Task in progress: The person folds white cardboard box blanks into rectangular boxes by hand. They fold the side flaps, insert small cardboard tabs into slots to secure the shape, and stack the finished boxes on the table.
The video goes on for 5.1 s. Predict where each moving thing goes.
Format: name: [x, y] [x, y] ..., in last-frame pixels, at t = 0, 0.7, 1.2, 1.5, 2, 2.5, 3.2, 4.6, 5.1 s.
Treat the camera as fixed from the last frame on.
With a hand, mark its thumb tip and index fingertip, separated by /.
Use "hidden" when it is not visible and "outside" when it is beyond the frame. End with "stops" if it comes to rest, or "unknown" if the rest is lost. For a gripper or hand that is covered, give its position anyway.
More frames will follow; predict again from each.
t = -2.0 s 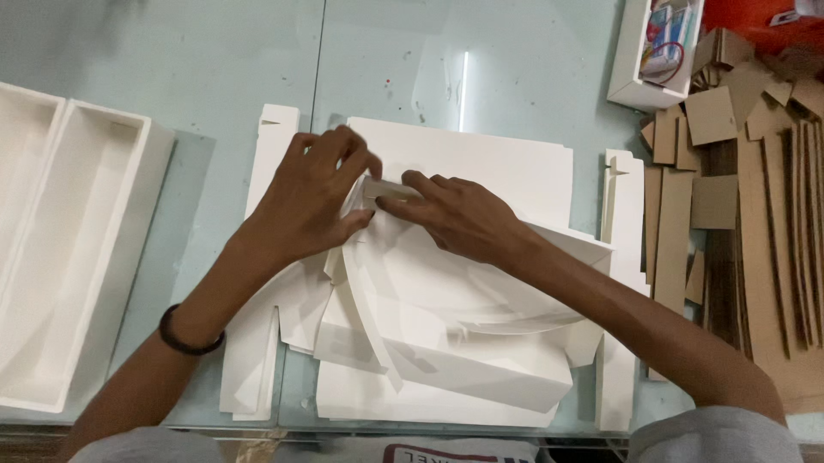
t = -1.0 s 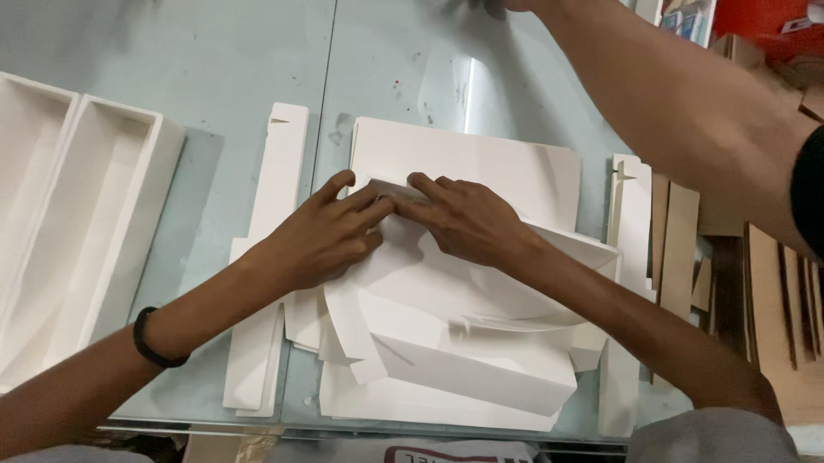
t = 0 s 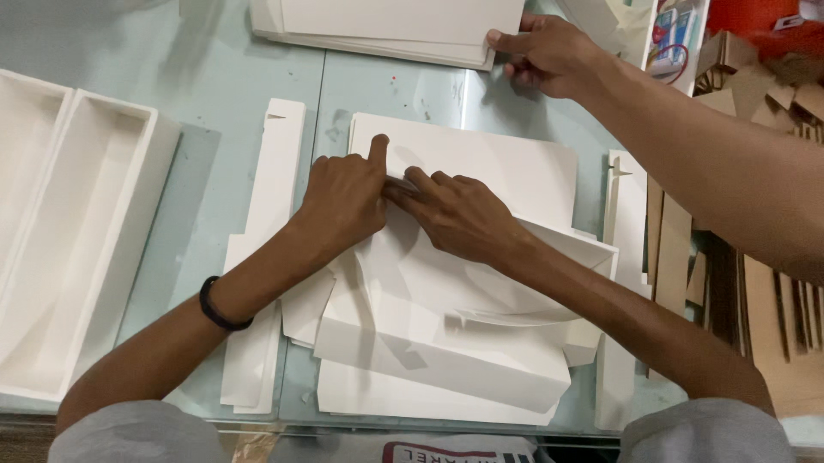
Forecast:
white cardboard box: [463, 296] [466, 295] [458, 295] [459, 294] [450, 291] [444, 278] stops
left hand: [370, 196]/[379, 143] [360, 198]/[372, 153] [360, 187]/[369, 160] [369, 186]/[374, 159] [412, 216]/[423, 208] [430, 210]/[419, 195] [521, 192]/[520, 182] [518, 193]/[513, 188] [524, 195]/[525, 181]
right hand: [423, 205]/[396, 193] [424, 202]/[403, 190] [412, 218]/[394, 194] [428, 206]/[404, 186] [514, 212]/[516, 200] [543, 214]/[545, 189] [551, 223]/[548, 187] [551, 239]/[541, 197] [555, 243]/[529, 207]

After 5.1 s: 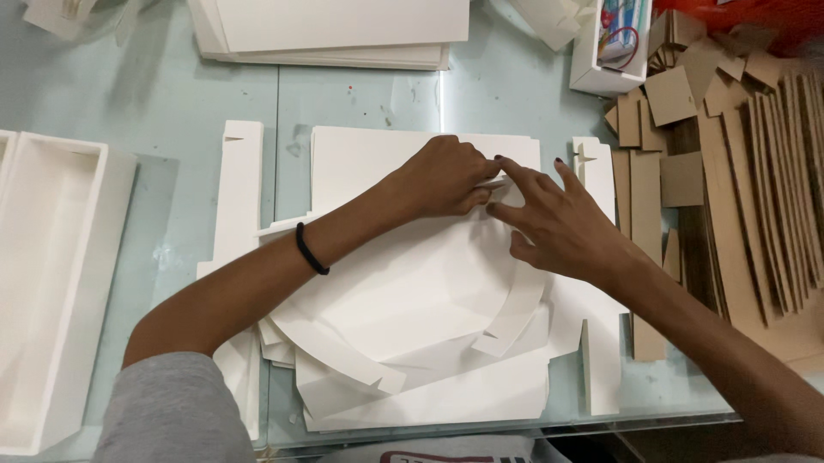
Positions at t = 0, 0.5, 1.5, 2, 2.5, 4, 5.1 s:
white cardboard box: [412, 283] [413, 282] [432, 189] [440, 275] [464, 276] [481, 282] [475, 286]
small brown cardboard tab: hidden hidden hidden hidden hidden [639, 120] [363, 224]
left hand: [487, 192]/[487, 178] [483, 201]/[488, 180] [306, 182]/[270, 180] [404, 214]/[398, 185] [457, 256]/[444, 252] [388, 306]/[365, 249] [388, 308]/[355, 244]
right hand: [523, 236]/[493, 203] [522, 232]/[510, 214] [580, 247]/[580, 216] [509, 222]/[503, 215] [479, 252]/[484, 252] [677, 132]/[680, 119] [396, 193]/[377, 204]

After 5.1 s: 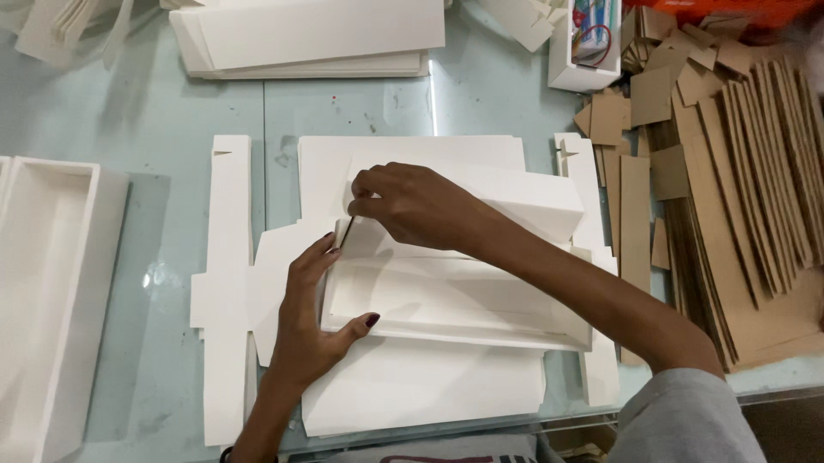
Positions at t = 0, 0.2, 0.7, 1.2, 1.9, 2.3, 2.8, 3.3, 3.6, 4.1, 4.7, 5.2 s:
white cardboard box: [457, 286] [457, 284] [461, 271] [460, 277] [463, 270] [465, 273] [469, 275] [451, 269] [451, 272] [452, 271] [448, 284] [452, 296]
small brown cardboard tab: [651, 96] [651, 96] [655, 92] [658, 88] [589, 248] hidden hidden hidden hidden hidden hidden hidden
long brown cardboard strip: [635, 251] [635, 251] [635, 251] [635, 251] [635, 251] [635, 251] [715, 191] [440, 263] [445, 265] [456, 262] [448, 265] hidden
left hand: [374, 313]/[337, 251] [373, 311]/[337, 248] [401, 324]/[386, 296] [450, 334]/[455, 325] [455, 326]/[459, 321] [453, 329]/[459, 322] [406, 330]/[417, 327] [362, 264]/[373, 240] [369, 260]/[370, 252] [362, 263]/[351, 257] [353, 272]/[325, 248] [349, 275]/[327, 285]
right hand: [378, 200]/[359, 211] [347, 249]/[332, 246] [596, 115]/[609, 96] [637, 107]/[692, 50] [564, 248]/[582, 273] [650, 264]/[658, 263] [721, 227]/[729, 220] [479, 262]/[466, 257] [527, 277]/[510, 263] [563, 281]/[553, 276] [560, 283]/[565, 271] [560, 291]/[587, 262]

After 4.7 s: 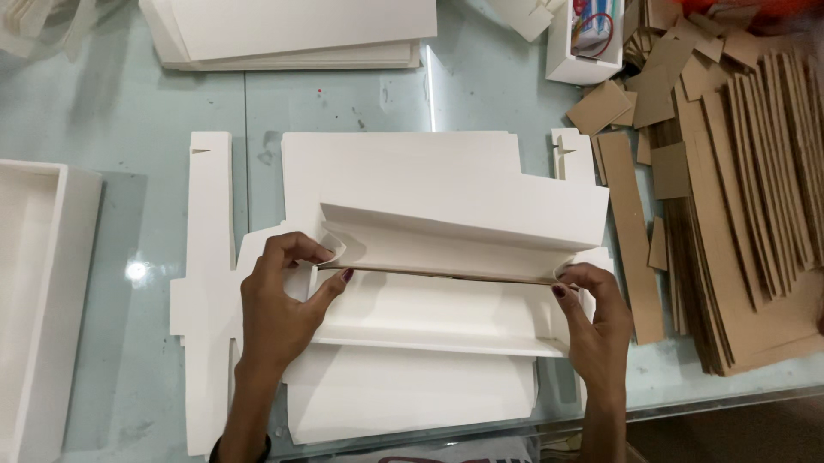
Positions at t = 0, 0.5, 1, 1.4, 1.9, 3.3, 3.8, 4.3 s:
white cardboard box: [444, 289] [449, 301] [447, 301] [449, 306] [449, 302] [42, 170] outside outside
left hand: [345, 276]/[316, 252] [341, 279]/[318, 290] [337, 255]/[337, 278] [353, 290]/[364, 252] [372, 275]/[373, 262] [51, 295]/[46, 307] unknown
right hand: [560, 286]/[565, 274] [560, 294]/[588, 263] [572, 276]/[562, 290] [540, 292]/[539, 263] [535, 280]/[527, 266] [581, 255]/[577, 248] [562, 222]/[555, 220] [518, 159]/[509, 149]

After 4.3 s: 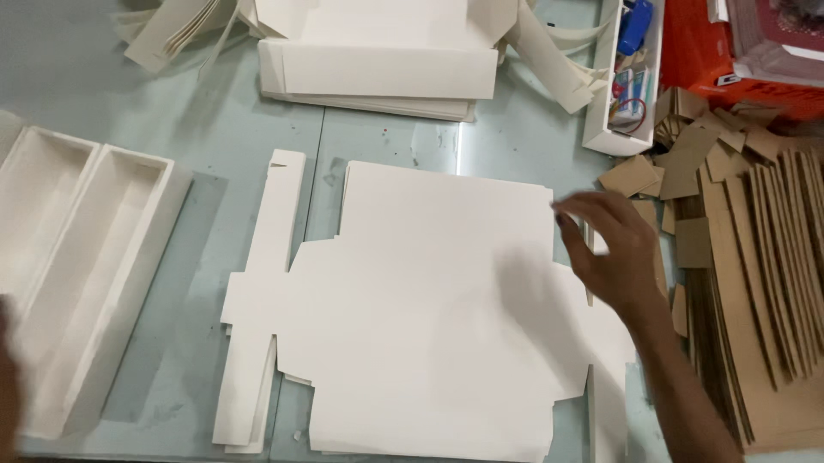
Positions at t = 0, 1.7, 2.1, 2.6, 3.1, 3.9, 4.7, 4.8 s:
white creased box blank: [380, 26] [422, 20] [409, 281] [441, 302] [473, 304] [472, 301] [468, 306] [466, 305]
long brown cardboard strip: [671, 274] [671, 274] [671, 274] [671, 274] [671, 274] [730, 281] [497, 263] [489, 262]
left hand: [78, 290]/[69, 270] [255, 263]/[264, 250] [201, 248]/[228, 227] [285, 263]/[291, 237] [348, 288]/[352, 222] [377, 246]/[382, 234] stops
right hand: [561, 211]/[555, 201] outside [516, 451]/[509, 402] [618, 338]/[591, 349] [596, 318]/[612, 253] [746, 297]/[730, 307] [480, 268]/[472, 254] [505, 267]/[498, 241]

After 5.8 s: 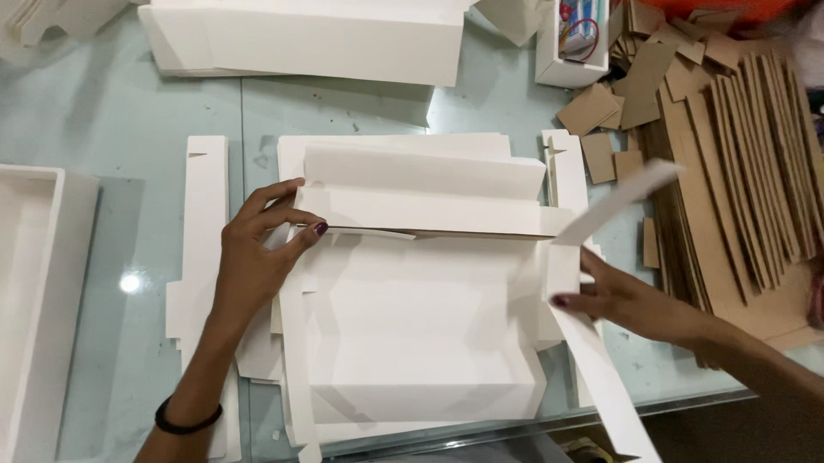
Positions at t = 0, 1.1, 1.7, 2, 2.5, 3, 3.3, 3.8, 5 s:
white creased box blank: [422, 283] [423, 286] [424, 294] [430, 307] [438, 326] [429, 307] [433, 313] [433, 315] [423, 317]
long brown cardboard strip: [440, 233] [424, 240] [425, 241] [432, 248] hidden hidden hidden hidden hidden
left hand: [320, 227]/[320, 223] [318, 247]/[317, 237] [318, 245]/[308, 235] [319, 247]/[295, 223] [337, 255]/[332, 243] [331, 229]/[328, 225] [337, 234]/[341, 219] [345, 233]/[355, 217] [305, 264]/[317, 231]
right hand: [562, 295]/[547, 256] [533, 244]/[520, 235] [534, 249]/[536, 238] [538, 255]/[566, 237] [550, 266]/[551, 266] [581, 250]/[549, 250] [536, 257]/[551, 240] [522, 251]/[511, 232] [371, 233]/[352, 225]

